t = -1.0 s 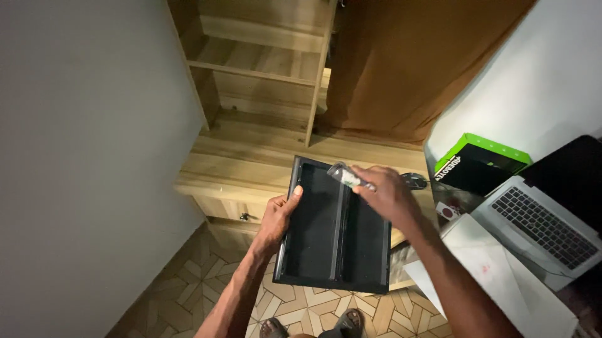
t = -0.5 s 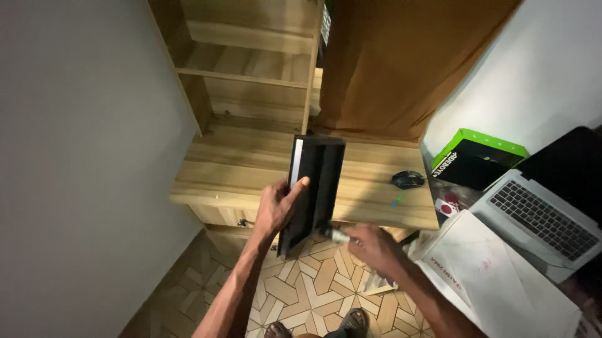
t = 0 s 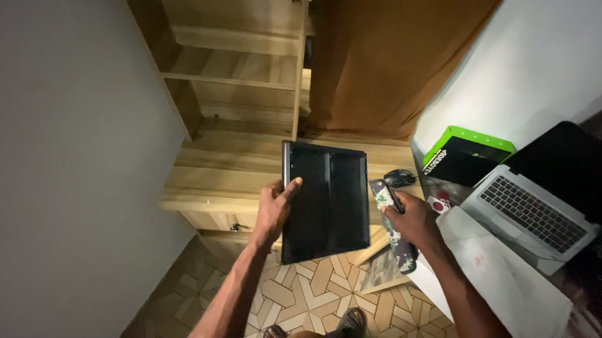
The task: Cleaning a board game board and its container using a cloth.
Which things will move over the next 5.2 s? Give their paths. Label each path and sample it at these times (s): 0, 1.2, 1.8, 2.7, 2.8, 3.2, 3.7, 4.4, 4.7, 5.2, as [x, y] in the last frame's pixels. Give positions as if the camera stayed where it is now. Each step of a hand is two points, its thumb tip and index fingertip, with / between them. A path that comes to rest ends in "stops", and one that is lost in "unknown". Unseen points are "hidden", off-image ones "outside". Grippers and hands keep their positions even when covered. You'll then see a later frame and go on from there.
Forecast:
folding snakes and ladders board case: [325, 202] [411, 259] [391, 241] [317, 202] [318, 202] [322, 202] [339, 211] [349, 219] [332, 226] [338, 227]
camouflage patterned cloth: [393, 225] [479, 283] [478, 254] stops
green game pawn: [390, 196] [390, 196] [390, 196] [390, 196] [390, 196] [384, 182] [339, 200] [331, 202] [316, 209] [320, 211]
left hand: [300, 183]/[298, 192] [373, 223]/[377, 227] [351, 218]/[359, 224] [281, 183]/[292, 192] [283, 181]/[292, 191] [280, 189]/[293, 193] [296, 207]/[308, 208] [304, 216]/[315, 219] [290, 222]/[300, 224] [296, 224]/[308, 228]
right hand: [383, 208]/[392, 192] [487, 262]/[493, 253] [427, 233]/[431, 226] [394, 208]/[388, 197] [392, 205]/[386, 196] [384, 188]/[385, 182] [337, 205]/[337, 201] [345, 196]/[340, 187] [385, 197]/[378, 194] [379, 204]/[379, 201]

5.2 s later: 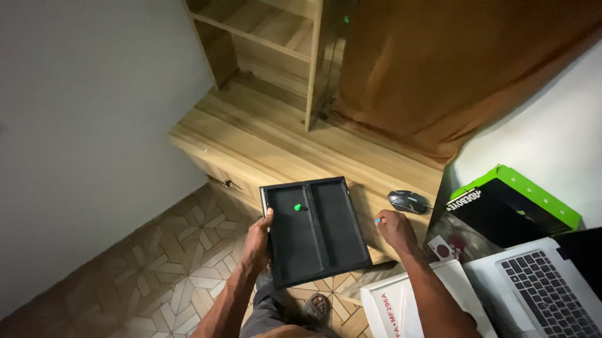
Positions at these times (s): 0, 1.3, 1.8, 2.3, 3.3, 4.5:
folding snakes and ladders board case: [314, 230] [330, 213] [333, 206] [337, 205] [314, 206] [321, 169]
green game pawn: [297, 207] [312, 188] [310, 183] [314, 183] hidden hidden
blue game pawn: [378, 221] [317, 211] [316, 206] [321, 206] hidden hidden
left hand: [270, 210]/[284, 218] [281, 195]/[297, 197] [278, 192]/[295, 194] [280, 194]/[295, 188] [296, 189]/[309, 188] [294, 173]/[302, 160]
right hand: [376, 222]/[378, 218] [354, 195]/[359, 181] [373, 195]/[385, 174] [368, 191]/[386, 169] [312, 225]/[314, 202] [368, 178]/[371, 168]

